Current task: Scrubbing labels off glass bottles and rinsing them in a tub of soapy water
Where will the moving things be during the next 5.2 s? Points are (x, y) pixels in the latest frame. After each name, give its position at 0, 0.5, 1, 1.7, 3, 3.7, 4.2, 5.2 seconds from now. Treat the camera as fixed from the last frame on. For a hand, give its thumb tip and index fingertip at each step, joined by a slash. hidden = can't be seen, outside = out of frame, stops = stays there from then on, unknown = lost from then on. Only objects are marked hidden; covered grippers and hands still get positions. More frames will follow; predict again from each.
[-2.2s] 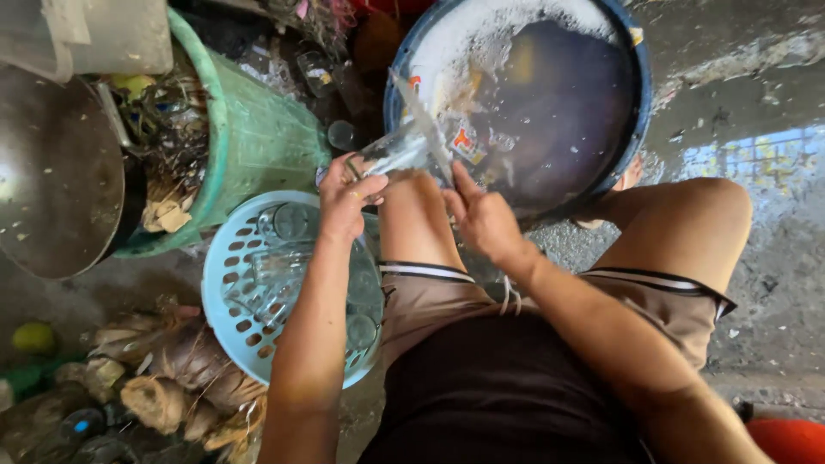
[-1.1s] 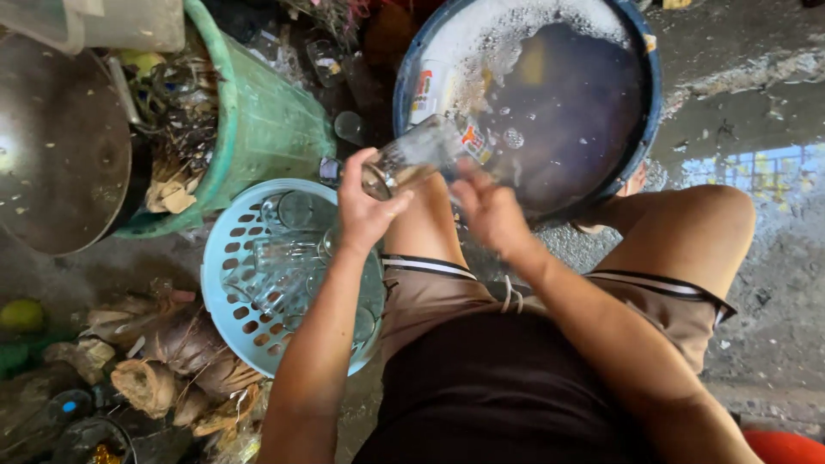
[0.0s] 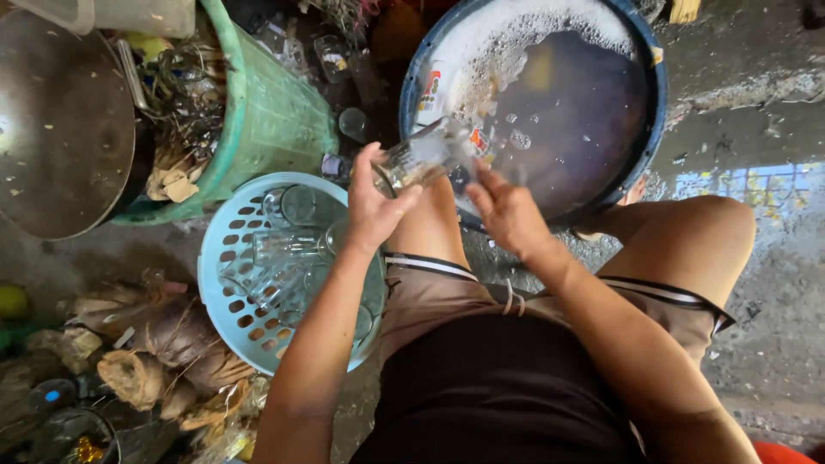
clear glass jar: (420, 156) (414, 163) (427, 163) (421, 158) (424, 159) (419, 152) (417, 149) (514, 102)
metal kitchen knife: (465, 146) (463, 135) (461, 126) (421, 156) (461, 149) (446, 133) (453, 123) (589, 158)
left hand: (419, 190)/(379, 146) (415, 199)/(383, 153) (422, 200)/(397, 154) (417, 197)/(389, 151) (419, 196)/(394, 148) (418, 188)/(387, 145) (418, 184)/(386, 141) (505, 124)/(506, 86)
right hand: (466, 185)/(467, 169) (463, 191)/(467, 166) (468, 181)/(474, 159) (450, 224)/(445, 196) (460, 191)/(461, 171) (453, 188)/(457, 166) (462, 176)/(465, 159) (566, 169)/(554, 177)

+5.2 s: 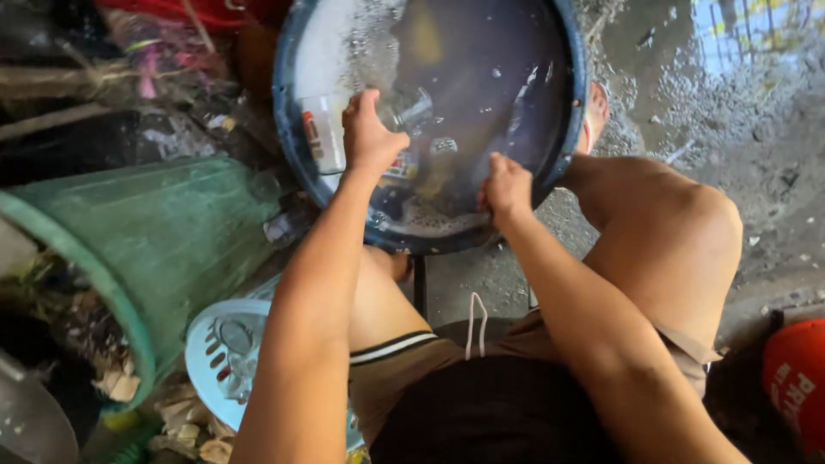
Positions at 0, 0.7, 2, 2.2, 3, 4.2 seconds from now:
clear glass jar: (397, 111) (355, 161) (307, 283) (311, 270) (306, 269) (320, 281)
metal kitchen knife: (514, 126) (389, 189) (305, 301) (314, 298) (296, 309) (339, 273)
left hand: (399, 140)/(379, 98) (358, 201)/(315, 152) (323, 320)/(269, 298) (321, 312)/(268, 284) (304, 308)/(283, 284) (338, 322)/(281, 294)
right hand: (492, 154)/(485, 161) (402, 224)/(400, 196) (344, 350)/(335, 311) (360, 341)/(351, 301) (357, 355)/(347, 332) (367, 318)/(359, 288)

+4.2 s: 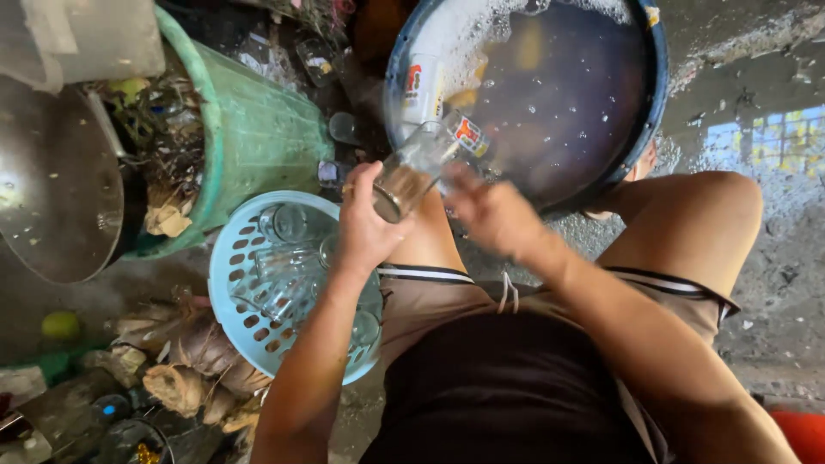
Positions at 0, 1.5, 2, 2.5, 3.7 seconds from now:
clear glass jar: (415, 169) (470, 91) (411, 124) (158, 290) hidden
metal kitchen knife: (442, 160) (459, 116) (413, 162) (560, 139) hidden
left hand: (410, 216)/(381, 165) (439, 88)/(441, 105) (378, 149)/(404, 159) (164, 313)/(116, 295) (357, 315)/(321, 284)
right hand: (453, 205)/(449, 183) (482, 173)/(480, 141) (449, 216)/(445, 180) (559, 166)/(564, 178) (546, 177)/(557, 172)

